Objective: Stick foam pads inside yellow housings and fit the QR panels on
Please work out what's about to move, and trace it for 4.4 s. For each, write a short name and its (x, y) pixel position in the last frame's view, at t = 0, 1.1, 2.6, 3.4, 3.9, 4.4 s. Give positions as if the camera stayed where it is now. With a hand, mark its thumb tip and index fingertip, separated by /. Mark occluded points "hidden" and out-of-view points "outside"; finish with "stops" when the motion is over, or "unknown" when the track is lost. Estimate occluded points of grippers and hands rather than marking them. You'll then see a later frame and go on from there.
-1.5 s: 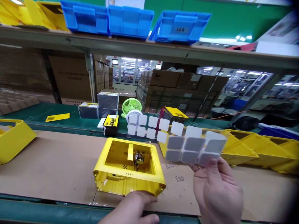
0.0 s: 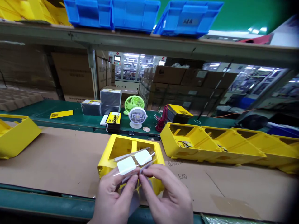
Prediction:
left hand: (137, 178)/(139, 167) (140, 178)/(141, 163) (141, 182)/(146, 169) (144, 183)/(145, 169) (141, 179)/(140, 160) (142, 179)/(141, 160)
right hand: (145, 178)/(144, 174) (147, 181)/(149, 174) (150, 183)/(150, 179) (149, 192)/(150, 183) (162, 192)/(146, 177) (163, 190)/(144, 176)

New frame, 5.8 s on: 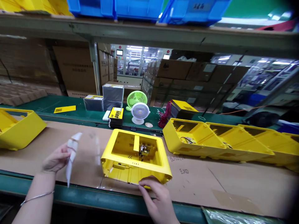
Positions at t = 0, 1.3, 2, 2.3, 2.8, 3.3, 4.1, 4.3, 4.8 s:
yellow plastic housing: (135, 157) (138, 159) (144, 163) (145, 164) stops
clear sheet of foam pads: (72, 156) (92, 151) stops
single square foam pad: hidden (133, 158) (136, 164) (136, 165) (134, 164) (136, 162) hidden hidden hidden
left hand: (73, 153)/(77, 142) (113, 165)/(110, 156) (116, 174)/(112, 159) (116, 174)/(114, 160) (116, 173)/(111, 159) (116, 172)/(115, 163) (117, 174)/(118, 166) (117, 172)/(118, 164) (116, 174)/(119, 162)
right hand: (142, 187)/(140, 186) (139, 161)/(134, 156) (140, 163)/(137, 161) (141, 163)/(137, 161) (138, 165)/(135, 166) (142, 174)/(140, 173) (133, 187)/(136, 170) (131, 187)/(135, 168) (130, 188)/(136, 165)

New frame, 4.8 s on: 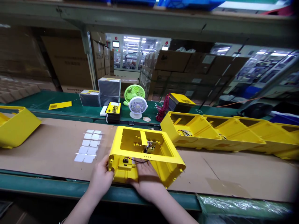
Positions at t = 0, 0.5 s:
right hand: (129, 179)/(134, 158) (144, 175)/(144, 174)

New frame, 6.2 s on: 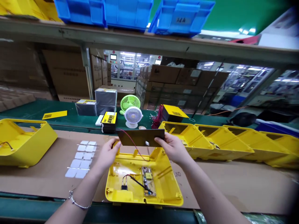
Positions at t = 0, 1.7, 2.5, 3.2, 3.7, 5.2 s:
yellow plastic housing: (143, 175) (141, 178) (145, 182) (136, 162) (136, 161) (128, 161)
yellow QR panel with wire: (141, 138) (140, 149) (138, 148) (136, 150) (135, 150) (131, 151)
yellow and black printed label: (109, 118) (109, 118) (109, 118) (109, 118) (110, 116) (129, 198)
left hand: (121, 141)/(121, 137) (121, 143)/(122, 145) (115, 145)/(119, 145) (126, 151)/(122, 134) (119, 122)/(115, 117) (134, 178)/(142, 167)
right hand: (155, 139)/(151, 136) (124, 150)/(127, 152) (156, 146)/(157, 149) (148, 156)/(148, 134) (144, 138)/(144, 140) (143, 159)/(145, 161)

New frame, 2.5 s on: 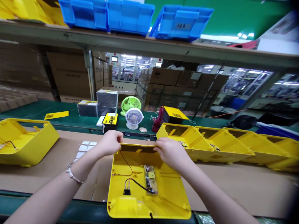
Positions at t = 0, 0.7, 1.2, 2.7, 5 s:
yellow plastic housing: (146, 182) (137, 162) (137, 161) (130, 160) (130, 160)
yellow QR panel with wire: (139, 149) (137, 151) (137, 150) (133, 150) (133, 150)
yellow and black printed label: (110, 118) (110, 118) (112, 117) (133, 193) (127, 168)
left hand: (116, 145)/(120, 145) (128, 151)/(123, 135) (120, 122)/(116, 118) (136, 175)/(144, 166) (105, 155)/(108, 136)
right hand: (157, 146)/(158, 150) (149, 157)/(149, 135) (145, 139)/(145, 141) (145, 158)/(147, 160) (163, 195)/(166, 179)

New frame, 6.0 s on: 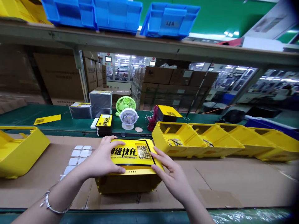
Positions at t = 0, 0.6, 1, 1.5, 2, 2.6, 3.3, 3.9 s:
yellow plastic housing: (131, 168) (131, 166) (129, 165) (128, 164) (128, 164) (130, 166) (157, 173) (166, 177)
yellow QR panel with wire: hidden hidden hidden hidden hidden hidden (147, 150) (155, 154)
left hand: (125, 171)/(124, 145) (128, 177)/(129, 143) (120, 167)/(120, 141) (133, 164)/(129, 140) (130, 163)/(127, 141) (100, 183)/(100, 162) (134, 177)/(125, 160) (136, 187)/(134, 167)
right hand: (153, 165)/(151, 153) (156, 166)/(153, 156) (155, 169)/(153, 145) (132, 151)/(130, 138) (132, 159)/(131, 142) (153, 181)/(150, 178) (138, 200)/(136, 181) (141, 203)/(142, 192)

